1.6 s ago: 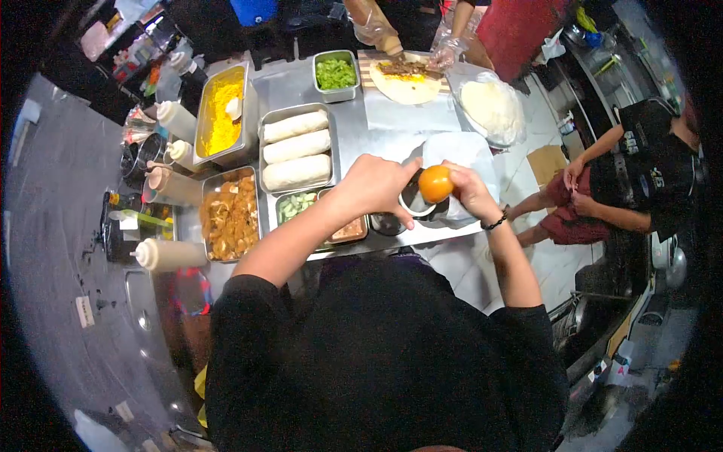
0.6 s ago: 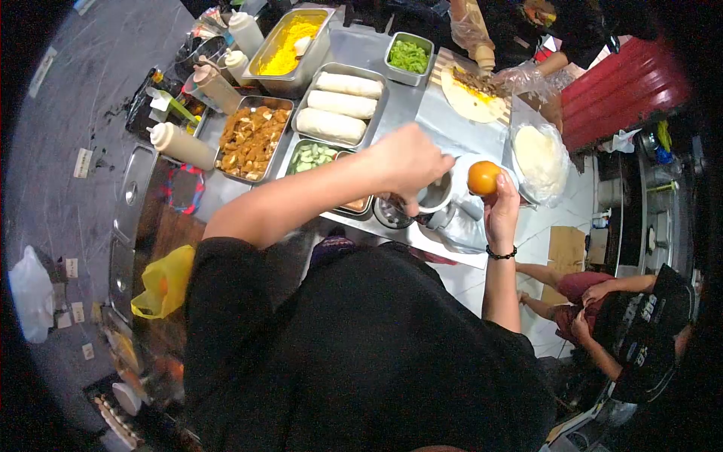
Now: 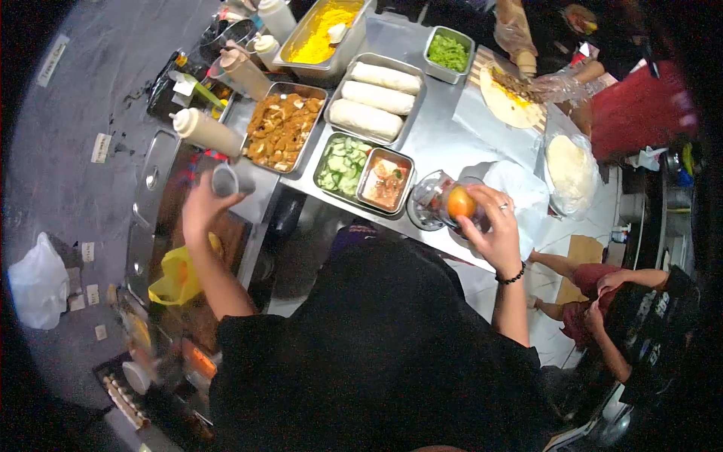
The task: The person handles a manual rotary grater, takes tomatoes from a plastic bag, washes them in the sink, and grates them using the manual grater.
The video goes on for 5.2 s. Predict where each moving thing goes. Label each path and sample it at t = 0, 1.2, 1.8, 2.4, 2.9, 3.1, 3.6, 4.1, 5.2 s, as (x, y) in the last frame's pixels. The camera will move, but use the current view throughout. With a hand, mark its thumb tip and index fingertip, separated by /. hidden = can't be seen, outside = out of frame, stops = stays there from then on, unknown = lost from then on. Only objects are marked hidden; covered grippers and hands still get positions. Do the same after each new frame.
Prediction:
orange tomato: (460, 203) (459, 182) (459, 182) (459, 182) (459, 182) (459, 182) (457, 178) (455, 174) (461, 180)
manual rotary grater: (447, 203) (447, 203) (449, 209) (450, 197) stops
gray cup-shaped grater pusher: (225, 181) (203, 217) stops
left hand: (243, 195)/(213, 172) (244, 181)/(226, 182) (385, 207)/(379, 173) (452, 219)/(448, 162) (445, 214)/(446, 163) (446, 215)/(445, 162) (454, 223)/(474, 190) (460, 205)/(475, 180) (461, 211)/(474, 182)
right hand: (462, 218)/(471, 190) (493, 240)/(504, 213) (491, 239)/(494, 227) (468, 243)/(472, 239) (481, 252)/(487, 244) (513, 187)/(518, 177) (499, 180)/(504, 170) (480, 217)/(485, 205) (491, 222)/(504, 194)

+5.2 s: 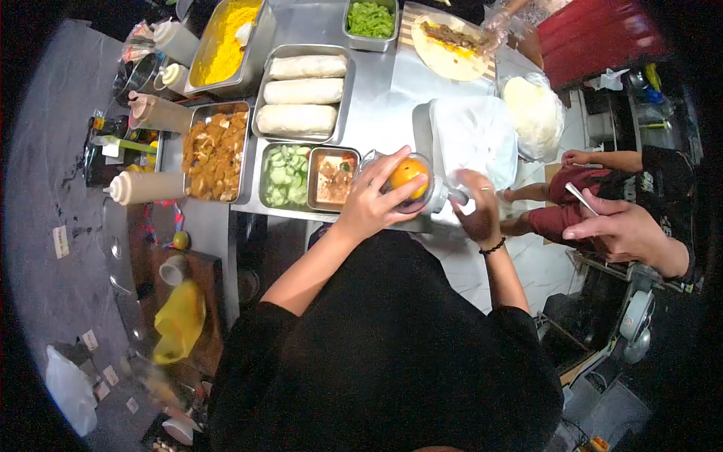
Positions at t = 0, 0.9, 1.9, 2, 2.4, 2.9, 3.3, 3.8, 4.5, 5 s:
orange tomato: (409, 177) (422, 184) stops
manual rotary grater: (404, 184) (419, 188) (420, 183) (419, 183) (415, 183) (416, 183) stops
left hand: (418, 205)/(425, 175) (418, 213)/(438, 174) (397, 210)/(411, 160) (396, 211)/(410, 160) (394, 209)/(409, 158) (389, 206)/(408, 160) (390, 208)/(406, 161) stops
right hand: (457, 198)/(464, 168) (390, 211)/(399, 180) (411, 203)/(414, 195) (410, 201)/(412, 194) (386, 208)/(394, 184) (398, 210)/(403, 186) (384, 213)/(393, 188) (378, 191)/(414, 195) (389, 211)/(399, 183) (376, 201)/(393, 177)

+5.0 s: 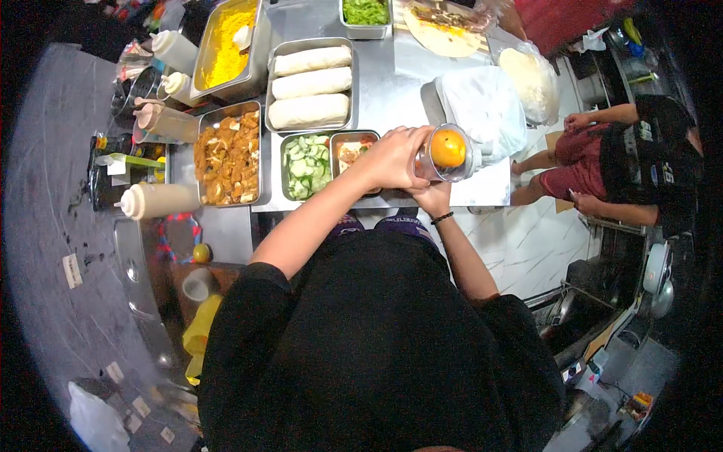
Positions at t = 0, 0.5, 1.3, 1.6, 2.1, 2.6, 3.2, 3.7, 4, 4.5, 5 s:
manual rotary grater: (443, 157) (440, 161) (431, 156) (426, 155) (423, 155) (432, 154) (432, 149) (435, 148) (433, 156) (430, 157) (427, 157)
white plastic-wrapped pack of containers: (480, 111) (480, 111) (480, 111) (480, 111) (480, 111) (480, 111) (480, 102) (485, 99) (466, 85) stops
left hand: (426, 179)/(432, 127) (452, 153)/(435, 104) (461, 142)/(448, 119) (458, 141)/(446, 120) (457, 142)/(447, 120) (457, 144)/(449, 120) (457, 141)/(451, 119) (458, 142)/(452, 119) (459, 141)/(453, 118) (454, 140)/(450, 118) (453, 142)/(448, 120)
right hand: (402, 177)/(415, 153) (441, 192)/(457, 176) (463, 200)/(467, 194) (476, 223)/(480, 215) (507, 159)/(502, 144) (475, 100)/(474, 92) (487, 156)/(495, 143) (512, 141)/(522, 140) (457, 150)/(464, 126) (479, 227)/(482, 218) (477, 100)/(474, 89)

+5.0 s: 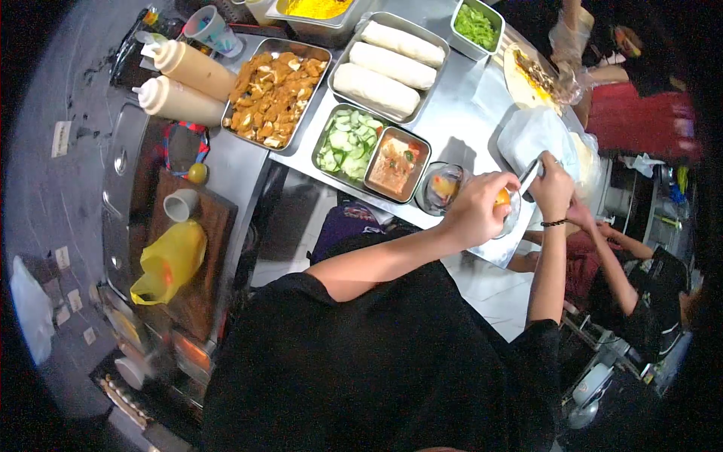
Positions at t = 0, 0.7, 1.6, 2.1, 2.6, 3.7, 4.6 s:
right hand: (536, 172)/(539, 161) (526, 270)/(529, 259) (549, 221)/(553, 214) (477, 268)/(482, 261) (549, 191)/(551, 179) (483, 239)/(487, 232) (484, 230)/(485, 225)

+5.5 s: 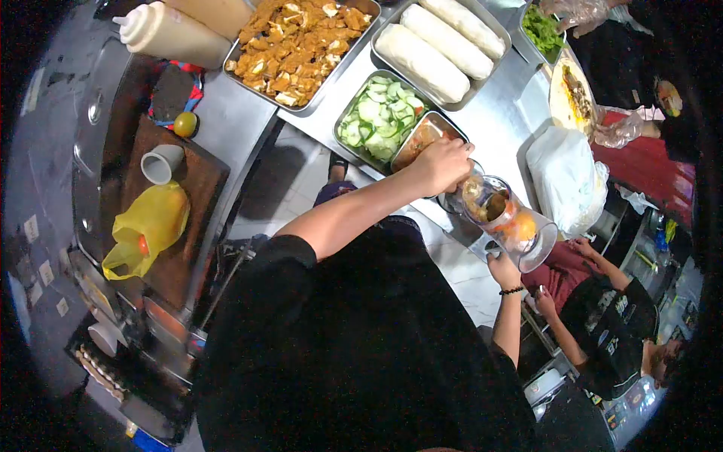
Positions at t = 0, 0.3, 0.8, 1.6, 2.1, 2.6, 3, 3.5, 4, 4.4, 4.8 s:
manual rotary grater: (503, 215) (500, 217) (499, 214) (483, 213) (478, 205) (482, 204) (482, 207) (488, 210) (503, 215) (514, 221) (520, 230)
small steel pan of grated tomato: (425, 140) (425, 140) (425, 140) (437, 155) (422, 145) (428, 149) (445, 160) (438, 160) (433, 158) (439, 160) (439, 160)
steel tray of cucumber slices: (381, 116) (381, 116) (381, 116) (382, 113) (376, 115) (384, 116) (394, 114) (398, 122) (395, 123) stops
left hand: (451, 177)/(462, 162) (456, 172)/(457, 165) (455, 174)/(463, 167) (436, 165)/(448, 145) (455, 169)/(460, 159) (468, 159)/(468, 153) (433, 143)/(429, 110) (392, 131)/(365, 89) (378, 120)/(368, 87) (426, 153)/(429, 119) (508, 255)/(538, 233)
right hand: (489, 256)/(493, 238) (487, 254)/(496, 235) (490, 248)/(498, 231) (487, 249)/(490, 240) (486, 246)/(490, 250) (492, 249)/(496, 252) (490, 247)/(494, 250) (488, 250)/(494, 255) (505, 308)/(511, 305) (538, 304)/(544, 300) (545, 301)/(552, 294)

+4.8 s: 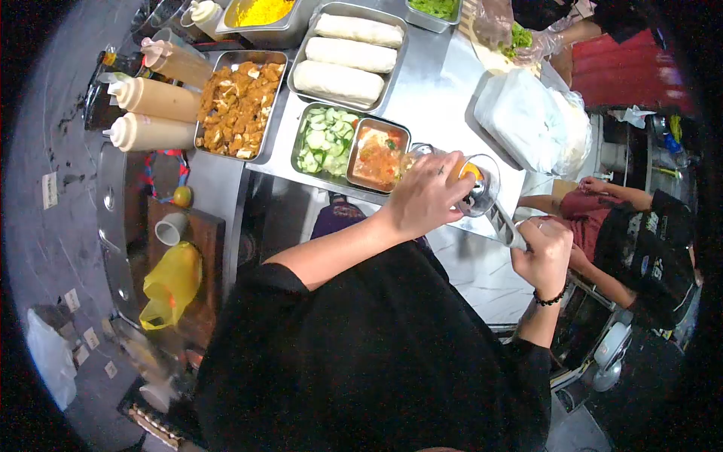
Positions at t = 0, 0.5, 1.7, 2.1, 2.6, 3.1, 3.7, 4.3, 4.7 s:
left hand: (457, 211)/(471, 175) (461, 211)/(467, 173) (465, 205)/(468, 150) (460, 208)/(463, 148) (461, 210)/(465, 150) (462, 207)/(467, 154) stops
right hand: (521, 242)/(523, 232) (505, 145)/(504, 135) (480, 180)/(483, 176) (519, 236)/(520, 225) (472, 229)/(474, 219) (526, 149)/(525, 135) (533, 208)/(535, 195) (497, 259)/(498, 254) (487, 174)/(488, 164)

